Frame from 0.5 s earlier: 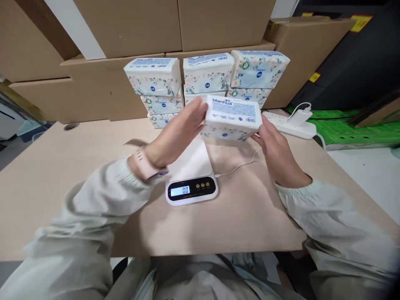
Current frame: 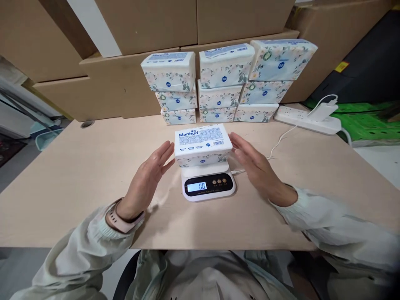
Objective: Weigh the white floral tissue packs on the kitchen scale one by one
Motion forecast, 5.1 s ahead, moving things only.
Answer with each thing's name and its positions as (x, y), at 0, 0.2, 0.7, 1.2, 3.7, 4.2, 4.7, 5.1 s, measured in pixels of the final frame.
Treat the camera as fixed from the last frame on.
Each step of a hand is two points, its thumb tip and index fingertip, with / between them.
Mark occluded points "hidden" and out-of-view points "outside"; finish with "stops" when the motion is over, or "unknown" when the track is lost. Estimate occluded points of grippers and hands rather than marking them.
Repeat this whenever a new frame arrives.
white floral tissue pack: (281, 60) (281, 60) (281, 60) (281, 60) (281, 60) (287, 57) (271, 81) (205, 146)
left hand: (160, 151)/(173, 142) (151, 154)/(155, 148) (153, 157)/(158, 154) (154, 158)/(158, 155) unknown
right hand: (233, 152)/(228, 132) (263, 145)/(255, 138) (262, 146)/(259, 147) (261, 147)/(259, 143) unknown

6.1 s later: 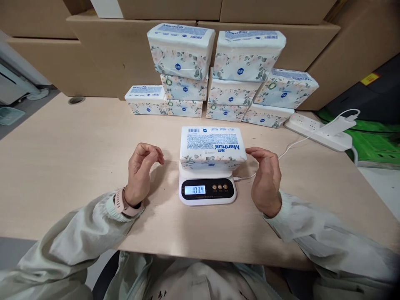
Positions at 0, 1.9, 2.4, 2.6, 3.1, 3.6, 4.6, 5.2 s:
white floral tissue pack: (247, 55) (247, 55) (247, 55) (238, 78) (213, 144) (209, 146) stops
left hand: (156, 152)/(156, 157) (114, 58)/(107, 55) (240, 64)/(226, 41) unknown
right hand: (264, 158)/(250, 155) (270, 77)/(268, 72) unknown

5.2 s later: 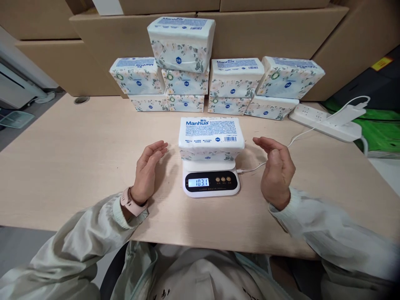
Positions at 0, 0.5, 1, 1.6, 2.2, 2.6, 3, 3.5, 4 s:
white floral tissue pack: (211, 138) (211, 138) (211, 138) (211, 138) (79, 51) (109, 47) (127, 45) stops
left hand: (162, 150)/(163, 143) (162, 150)/(163, 143) (163, 150)/(163, 143) (168, 150)/(171, 140) (79, 72)/(63, 55) unknown
right hand: (271, 151)/(261, 139) (270, 150)/(259, 140) (270, 151)/(259, 140) (251, 154)/(244, 141) (133, 57)/(132, 53) (144, 85)/(135, 64) (245, 86)/(239, 78) (252, 90)/(259, 81) (247, 91)/(256, 78)

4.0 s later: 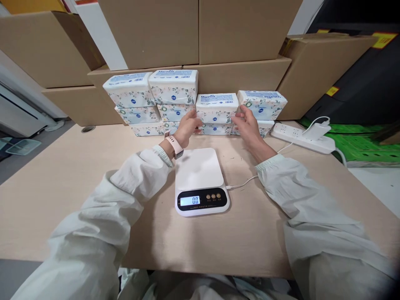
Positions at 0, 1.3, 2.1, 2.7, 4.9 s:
white floral tissue pack: (217, 108) (134, 138) stops
left hand: (203, 124)/(202, 109) (171, 192)/(166, 164) (157, 182)/(153, 165) (156, 181)/(152, 164) (138, 142)/(125, 124)
right hand: (229, 116)/(236, 106) (235, 179)/(234, 159) (254, 172)/(247, 158) (254, 171)/(248, 159) (207, 129)/(206, 109)

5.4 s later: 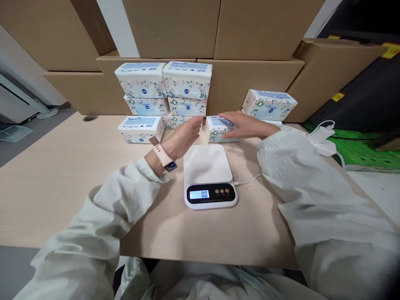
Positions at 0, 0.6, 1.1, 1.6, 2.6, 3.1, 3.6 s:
white floral tissue pack: (223, 129) (230, 119) (209, 157) stops
left hand: (204, 117)/(204, 125) (218, 114)/(225, 116) (182, 165)/(187, 148) (159, 165)/(160, 151) (161, 162)/(164, 154) stops
right hand: (221, 136)/(218, 120) (251, 131)/(244, 119) (243, 182)/(241, 157) (279, 164)/(270, 154) (275, 164)/(260, 160) stops

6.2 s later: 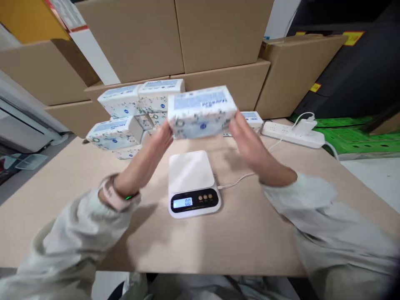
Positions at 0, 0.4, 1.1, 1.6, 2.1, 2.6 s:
white floral tissue pack: (201, 112) (188, 164) (191, 162) stops
right hand: (230, 120)/(224, 100) (208, 182)/(210, 154) (235, 170)/(230, 154) stops

